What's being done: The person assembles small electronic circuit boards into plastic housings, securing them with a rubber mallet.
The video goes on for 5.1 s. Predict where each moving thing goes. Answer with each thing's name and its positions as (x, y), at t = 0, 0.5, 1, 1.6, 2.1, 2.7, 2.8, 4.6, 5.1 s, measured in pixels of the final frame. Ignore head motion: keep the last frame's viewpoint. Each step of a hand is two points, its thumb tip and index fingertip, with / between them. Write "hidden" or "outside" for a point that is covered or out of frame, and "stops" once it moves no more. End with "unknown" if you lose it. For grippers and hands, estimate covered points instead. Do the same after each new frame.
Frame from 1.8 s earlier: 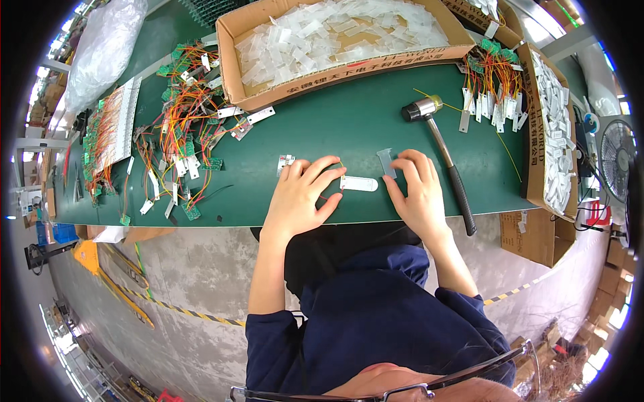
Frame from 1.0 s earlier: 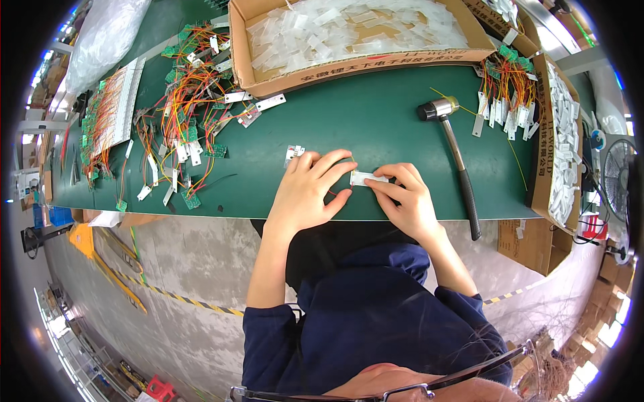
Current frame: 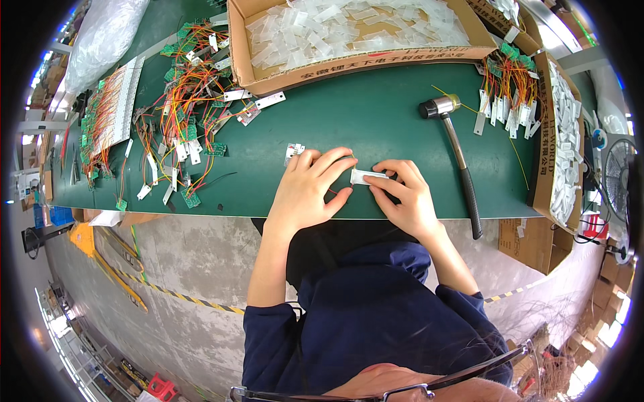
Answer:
rubber mallet: (457, 151) (455, 149) (430, 196) (428, 145) stops
right hand: (375, 188)/(370, 178) (462, 181)/(472, 166) (453, 229)/(460, 220) (434, 181)/(442, 163) (372, 192)/(378, 179) (371, 187)/(372, 174) (372, 187)/(370, 173) (375, 185)/(372, 179) (374, 185)/(375, 179)

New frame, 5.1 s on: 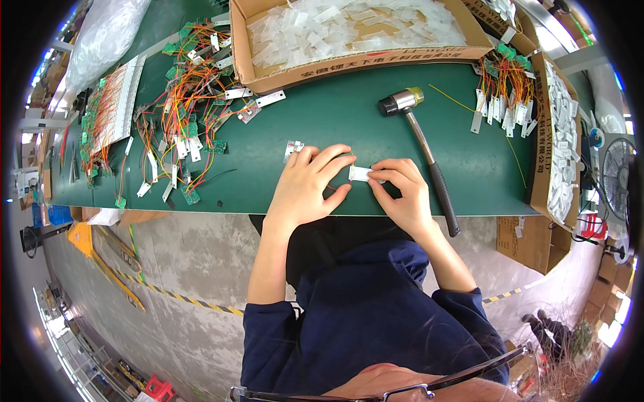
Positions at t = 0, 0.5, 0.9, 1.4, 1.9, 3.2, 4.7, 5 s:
rubber mallet: (425, 148) (425, 148) (425, 148) (425, 148) (439, 151) (453, 153) (436, 151) (436, 151)
clear plastic cover: (364, 174) (365, 174) (365, 174) (368, 175) (368, 175) (368, 175) (480, 152) (496, 68)
white plastic housing: (364, 174) (364, 174) (364, 174) (364, 174) (364, 174) (364, 174) (480, 152) (495, 68)
small circuit board with wires: (294, 149) (294, 148) (294, 148) (294, 148) (294, 148) (294, 146) (434, 175) hidden
right hand: (373, 182)/(374, 176) (373, 181)/(374, 177) (373, 181)/(373, 176) (400, 180)/(401, 171) (446, 198)/(450, 173) (457, 192)/(464, 164) (487, 158)/(486, 154) (534, 10)/(526, 16)

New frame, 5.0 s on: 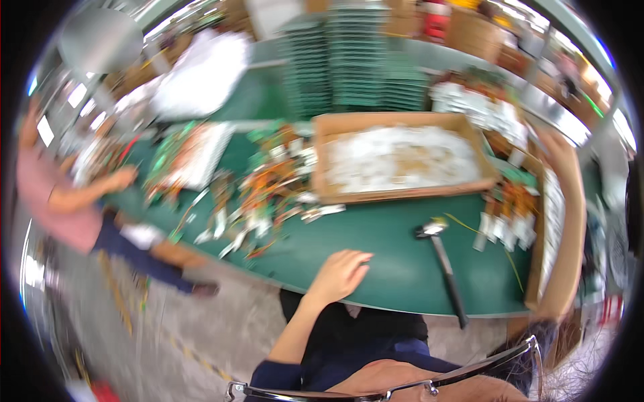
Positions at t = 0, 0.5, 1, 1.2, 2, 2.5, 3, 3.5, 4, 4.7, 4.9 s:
clear plastic cover: (506, 194) (516, 117) hidden hidden hidden hidden hidden hidden hidden hidden hidden
white plastic housing: (506, 194) (516, 117) hidden hidden hidden hidden hidden hidden hidden hidden hidden
small circuit board with wires: hidden hidden hidden hidden (309, 172) (299, 149) (287, 114) (294, 99) (290, 104) (353, 259) (357, 258)
left hand: (366, 270)/(368, 257) (359, 272)/(364, 262) (365, 276)/(367, 262) (373, 273)/(375, 260) (381, 267)/(381, 257) (381, 265)/(380, 257) (380, 264)/(379, 257) (381, 262)/(381, 256) (374, 257)/(374, 250) (319, 248)/(322, 234) (327, 252)/(326, 237)
right hand: (540, 130)/(535, 137) (509, 116)/(515, 113) (514, 114)/(523, 108) (524, 113)/(532, 104) (325, 185)/(324, 182) (299, 138)/(306, 135) (291, 97)/(296, 91) (298, 64)/(302, 62) (294, 74)/(292, 69) (393, 271)/(391, 258) (397, 272)/(397, 260)

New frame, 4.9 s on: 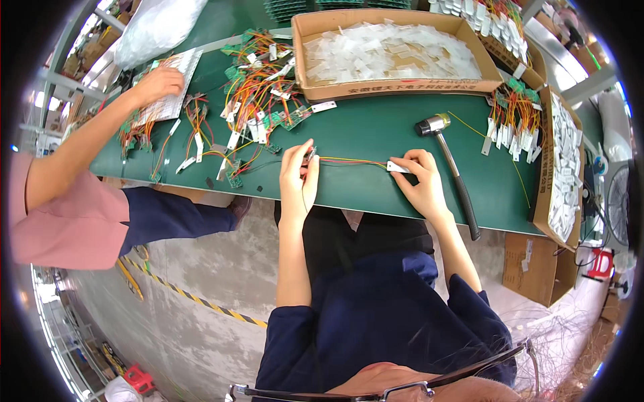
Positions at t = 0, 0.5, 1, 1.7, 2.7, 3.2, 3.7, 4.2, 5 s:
small circuit board with wires: (350, 161) (344, 165) (328, 163) (326, 164) (321, 163) (323, 169) stops
white plastic housing: hidden hidden hidden (553, 188) (412, 175) (398, 183) (396, 180) (400, 182) (393, 183)
left hand: (316, 158)/(313, 141) (309, 165)/(306, 156) (386, 175)/(388, 167) (375, 176)/(378, 168) (370, 168)/(371, 155) (381, 185)/(385, 170) (379, 189)/(394, 177) (377, 190)/(394, 177) (370, 191)/(379, 184)
right hand: (395, 174)/(394, 160) (391, 171)/(390, 165) (449, 136)/(448, 128) (550, 185)/(549, 186) (419, 174)/(424, 162) (403, 192)/(405, 174) (403, 192)/(402, 183) (406, 196)/(403, 184) (404, 198)/(400, 184)

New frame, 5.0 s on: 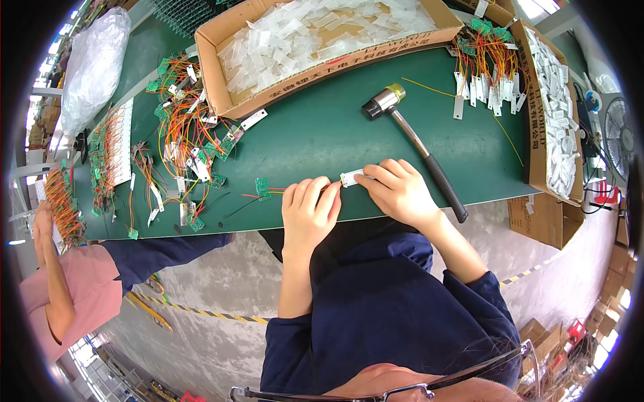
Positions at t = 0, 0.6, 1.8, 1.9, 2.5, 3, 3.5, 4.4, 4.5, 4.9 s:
small circuit board with wires: (276, 189) (277, 191) (285, 194) (285, 194) (277, 190) (272, 185) (274, 184) (281, 179) (282, 178) (276, 181)
clear plastic cover: hidden hidden hidden hidden hidden hidden hidden (322, 34) (327, 45) (387, 164)
left hand: (333, 192)/(339, 184) (338, 190)/(335, 188) (344, 193)/(342, 189) (343, 191)/(341, 188) (342, 192)/(339, 173) (339, 191)/(340, 171) (341, 191)/(345, 168) stops
right hand: (372, 190)/(362, 177) (369, 188)/(362, 178) (364, 187)/(361, 178) (364, 187)/(361, 177) (364, 187)/(361, 178) (367, 187)/(361, 178) (370, 185)/(367, 177) (324, 37)/(326, 35) (327, 43)/(327, 38) (398, 175)/(397, 159)

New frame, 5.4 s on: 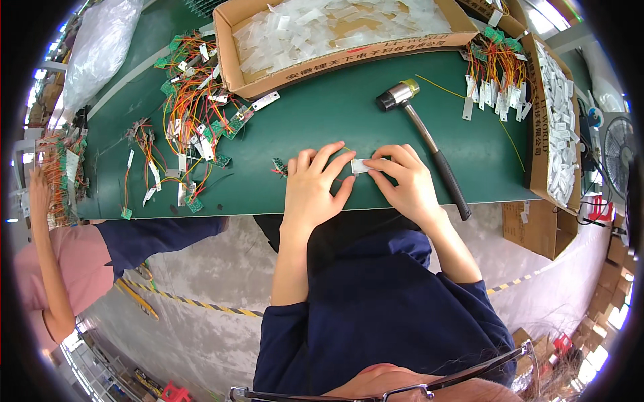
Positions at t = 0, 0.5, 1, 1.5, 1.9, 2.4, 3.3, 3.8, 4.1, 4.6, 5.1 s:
rubber mallet: (427, 138) (427, 138) (427, 138) (434, 137) (434, 181) (416, 194) (432, 133) stops
small circuit board with wires: (281, 167) (281, 167) (281, 166) (282, 164) (282, 162) (283, 160) (283, 160) (284, 159) (348, 139) hidden hidden
white plastic housing: (364, 166) (364, 166) (364, 166) (364, 166) (364, 166) (364, 166) (364, 166) (366, 161) (411, 143) hidden hidden
clear plastic cover: (363, 166) (365, 166) (370, 165) (370, 165) (370, 165) (370, 165) (370, 165) (367, 160) (408, 142) hidden hidden
left hand: (348, 179)/(352, 156) (349, 180)/(354, 156) (349, 180)/(353, 156) (350, 178)/(353, 154) (351, 176)/(353, 152) (353, 176)/(352, 152) (352, 180)/(353, 152) (352, 180)/(354, 150) (342, 186)/(338, 159) (331, 186)/(325, 161) (321, 183)/(316, 162)
right hand: (374, 174)/(369, 164) (373, 174)/(368, 163) (402, 171)/(399, 159) (453, 176)/(460, 155) (458, 232)/(455, 200) (442, 244)/(439, 212) (450, 172)/(455, 153) (380, 171)/(377, 152) (421, 156)/(422, 144) unknown

